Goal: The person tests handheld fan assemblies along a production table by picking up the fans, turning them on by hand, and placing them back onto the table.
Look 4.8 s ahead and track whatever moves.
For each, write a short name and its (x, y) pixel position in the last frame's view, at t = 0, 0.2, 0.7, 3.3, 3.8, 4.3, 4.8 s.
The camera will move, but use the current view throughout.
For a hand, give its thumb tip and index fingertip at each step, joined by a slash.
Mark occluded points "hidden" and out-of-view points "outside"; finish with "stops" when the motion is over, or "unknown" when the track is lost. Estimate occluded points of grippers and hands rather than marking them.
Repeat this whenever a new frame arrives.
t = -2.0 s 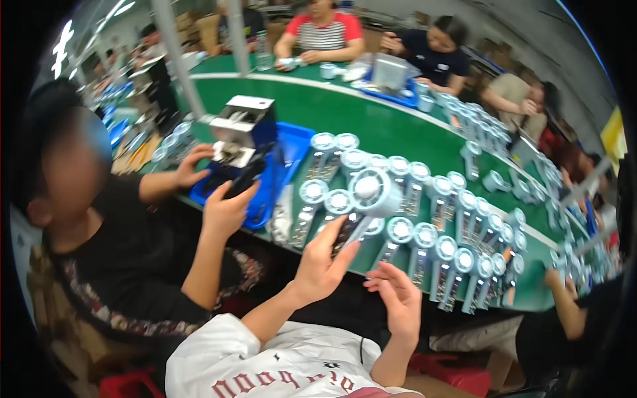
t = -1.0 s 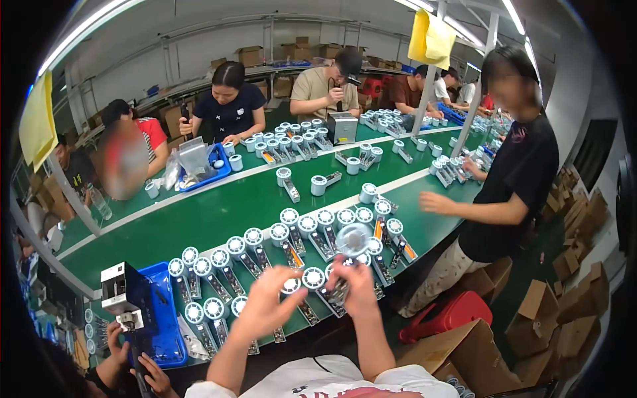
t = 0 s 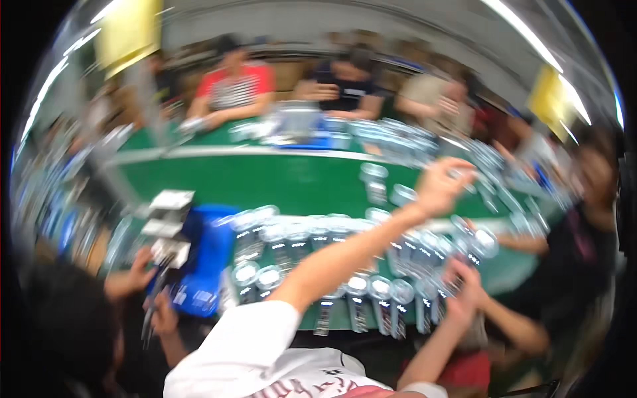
light blue handheld fan: (471, 255) (475, 262) (489, 284) (463, 309) (461, 310) (460, 310) (456, 295)
left hand: (471, 179)/(469, 165) (506, 216)/(513, 185) (492, 202)/(495, 180) (529, 165)/(526, 161) (523, 168)/(518, 167) (499, 162)/(503, 163) (452, 156)/(466, 175)
right hand: (455, 266)/(459, 257) (457, 272)/(461, 263) (473, 290)/(477, 282) (444, 319)/(451, 309) (442, 320)/(450, 308) (441, 319)/(448, 308) (434, 302)/(441, 293)

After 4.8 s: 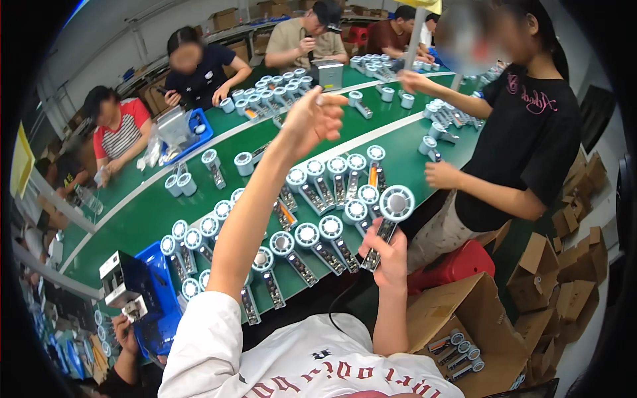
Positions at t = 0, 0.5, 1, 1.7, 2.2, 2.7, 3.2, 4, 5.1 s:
light blue handheld fan: (389, 221) (343, 208) (319, 224) (307, 252) (259, 228) (64, 154) (70, 364) hidden hidden
light blue handheld fan: (212, 166) (212, 166) (212, 166) (212, 166) (212, 166) (212, 166) (212, 166) (212, 166) (176, 197)
light blue handheld fan: (251, 159) (251, 159) (251, 159) (251, 159) (251, 159) (251, 159) (251, 159) (251, 159) (213, 200)
left hand: (312, 85)/(337, 96) (300, 201)/(326, 186) (281, 243)/(283, 233) (293, 266)/(276, 254) (272, 252)/(257, 245) (74, 168)/(72, 177) (48, 316)/(46, 313) (112, 168)/(118, 169) (176, 208)/(174, 212)
right hand: (368, 239)/(372, 226) (316, 219)/(321, 209) (293, 249)/(295, 232) (288, 280)/(290, 249) (269, 269)/(260, 230) (263, 283)/(244, 242) (293, 257)/(283, 238) (485, 287)/(490, 281) (208, 184)/(204, 180)

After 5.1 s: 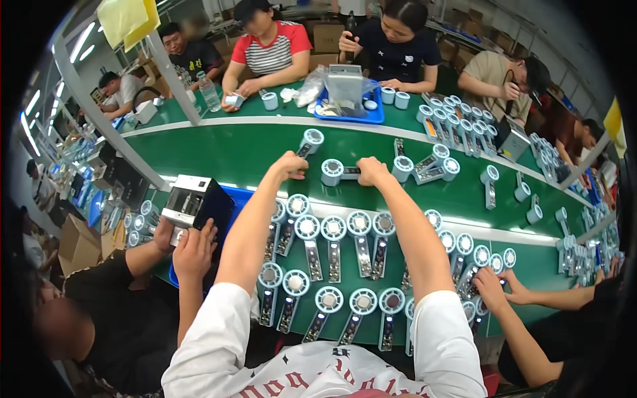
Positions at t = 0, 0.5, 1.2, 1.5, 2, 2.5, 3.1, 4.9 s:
light blue handheld fan: (309, 145) (343, 146) (393, 275) (392, 273) (389, 272) stops
light blue handheld fan: (341, 172) (418, 181) (438, 308) (437, 305) (434, 304) stops
left hand: (308, 163)/(303, 165) (346, 158)/(353, 157) (382, 303)/(398, 281) (382, 304)/(397, 277) (377, 305)/(396, 276) (378, 300)/(393, 275) stops
right hand: (359, 167)/(357, 159) (412, 206)/(404, 199) (410, 314)/(417, 284) (407, 313)/(414, 283) unknown

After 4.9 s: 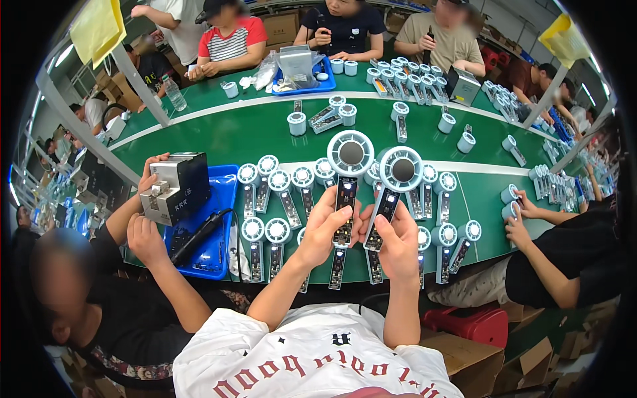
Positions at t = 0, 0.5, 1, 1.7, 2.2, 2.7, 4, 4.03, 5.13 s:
light blue handheld fan: (348, 179) (348, 179) (347, 180) (351, 180) (351, 180) (350, 181) (424, 161) (429, 162) (471, 164)
light blue handheld fan: (392, 192) (392, 192) (389, 192) (392, 192) (391, 192) (391, 192) (484, 191) (488, 191) (492, 181)
right hand: (378, 219)/(375, 193) (378, 219)/(375, 192) (376, 219)/(373, 193) (377, 219)/(374, 194) (377, 218)/(374, 194) (376, 219)/(373, 195) (450, 203)/(448, 192) (450, 202)/(449, 192) (481, 193)/(477, 190)

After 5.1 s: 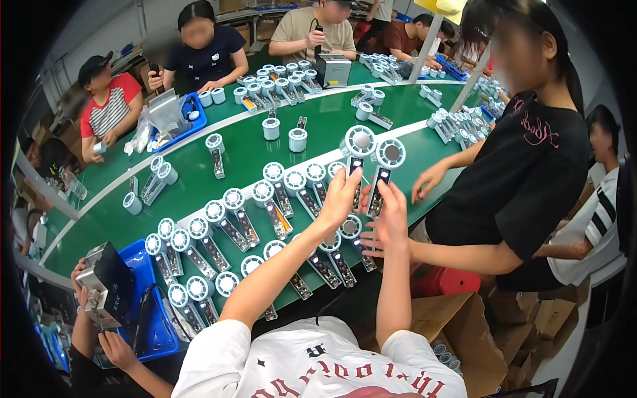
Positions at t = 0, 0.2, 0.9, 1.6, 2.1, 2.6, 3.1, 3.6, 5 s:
light blue handheld fan: (356, 159) (355, 148) (370, 173) stops
light blue handheld fan: (385, 170) (375, 148) (388, 191) (391, 174) stops
light blue handheld fan: (215, 152) (215, 152) (215, 152) (233, 128) (291, 170) (288, 192) (298, 223) (280, 232) (277, 237)
light blue handheld fan: (132, 199) (132, 199) (132, 199) (114, 136) (387, 228) (433, 248) (219, 245) (214, 238) hidden
left hand: (360, 174)/(359, 180) (371, 164)/(369, 166) (260, 107)/(258, 109) (139, 158)/(142, 148) (242, 164)/(269, 135) (265, 201)/(276, 197) (234, 255)/(241, 238) (236, 263)/(238, 241) unknown
right hand: (380, 183)/(374, 181) (356, 162)/(355, 163) (361, 146)/(366, 142) (198, 143)/(201, 142) (274, 194)/(276, 173) (281, 212)/(290, 178) (289, 248)/(285, 228) (271, 264)/(265, 245) (269, 268)/(263, 245)

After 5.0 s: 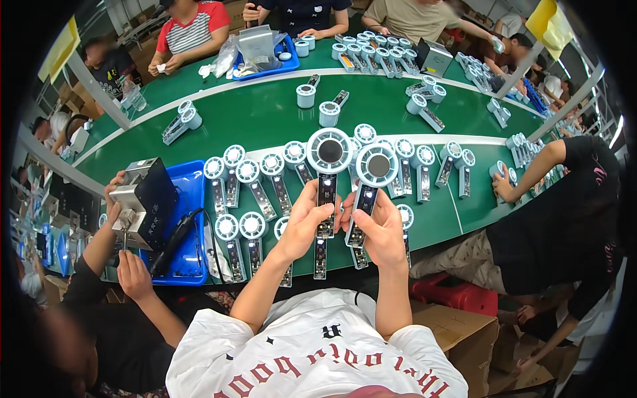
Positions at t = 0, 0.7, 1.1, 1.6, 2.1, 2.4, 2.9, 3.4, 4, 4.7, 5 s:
light blue handheld fan: (370, 186) (366, 189) (366, 187) (366, 187) (380, 191) (417, 205) (446, 221) (444, 220) (444, 218) (452, 215) (448, 213)
light blue handheld fan: hidden (323, 176) (322, 175) (324, 177) (338, 179) (379, 189) (417, 208) (415, 207) (424, 218) (430, 224) (430, 224)
light blue handheld fan: (331, 110) (331, 110) (331, 110) (331, 110) (331, 110) (331, 110) (331, 110) (331, 110) (331, 110) (331, 110) (267, 110)
right hand: (356, 214)/(354, 189) (353, 217)/(352, 190) (352, 216)/(351, 190) (359, 208)/(352, 188) (371, 210)/(367, 191) (410, 220)/(407, 206) (441, 232)/(439, 223) (440, 229)/(437, 221) (438, 222)/(437, 224) (445, 219)/(450, 217) (444, 212)/(453, 207)

